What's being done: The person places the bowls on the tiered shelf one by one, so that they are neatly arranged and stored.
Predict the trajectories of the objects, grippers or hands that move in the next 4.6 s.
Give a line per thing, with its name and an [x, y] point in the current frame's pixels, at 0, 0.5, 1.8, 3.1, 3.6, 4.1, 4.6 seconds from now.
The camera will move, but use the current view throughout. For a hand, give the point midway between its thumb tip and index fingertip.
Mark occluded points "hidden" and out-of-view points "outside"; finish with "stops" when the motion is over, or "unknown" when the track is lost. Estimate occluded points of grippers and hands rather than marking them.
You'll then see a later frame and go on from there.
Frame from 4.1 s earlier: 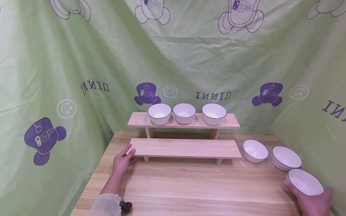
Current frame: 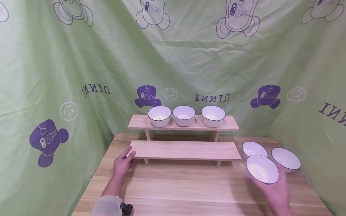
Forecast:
white bowl with dark rim: [262, 170] [253, 167] [228, 160] [206, 154] [200, 152] [191, 151] [183, 150]
right hand: [265, 171] [257, 169] [231, 162] [207, 155] [201, 153] [193, 152] [184, 151]

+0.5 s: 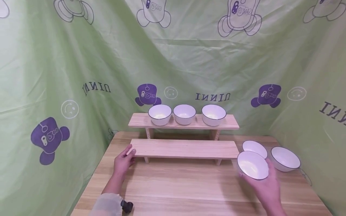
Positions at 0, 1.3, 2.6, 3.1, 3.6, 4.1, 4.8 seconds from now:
white bowl with dark rim: [252, 166] [228, 159] [206, 153] [200, 151] [192, 150] [183, 149] [171, 145]
right hand: [256, 167] [231, 160] [208, 153] [202, 151] [193, 151] [184, 149] [172, 146]

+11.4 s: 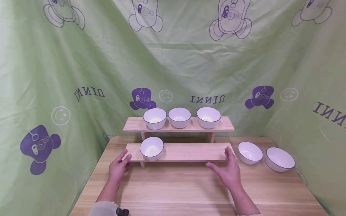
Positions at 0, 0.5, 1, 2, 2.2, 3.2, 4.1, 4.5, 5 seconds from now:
right hand: [219, 156] [228, 156] [237, 156] [253, 156] stops

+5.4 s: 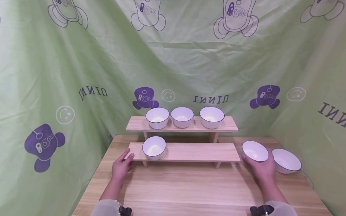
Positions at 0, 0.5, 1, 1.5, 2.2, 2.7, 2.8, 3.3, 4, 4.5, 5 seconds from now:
white bowl with dark rim: [255, 152] [254, 152] [253, 152] [252, 151] [246, 149] [241, 149] [240, 149] [234, 150] [226, 151] [219, 151] [213, 151]
right hand: [257, 154] [257, 154] [257, 154] [256, 153] [250, 151] [244, 150] [243, 150] [238, 151] [229, 153] [222, 152] [215, 152]

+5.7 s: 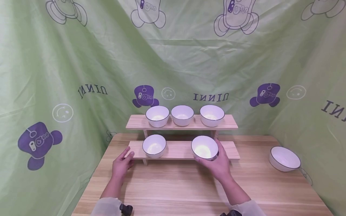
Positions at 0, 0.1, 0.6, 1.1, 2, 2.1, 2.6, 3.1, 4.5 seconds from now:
white bowl with dark rim: [204, 148] [203, 148] [196, 148] [190, 148] [183, 146] stops
right hand: [207, 149] [206, 150] [198, 149] [192, 149] [186, 148] [186, 147] [185, 146] [186, 147] [209, 154]

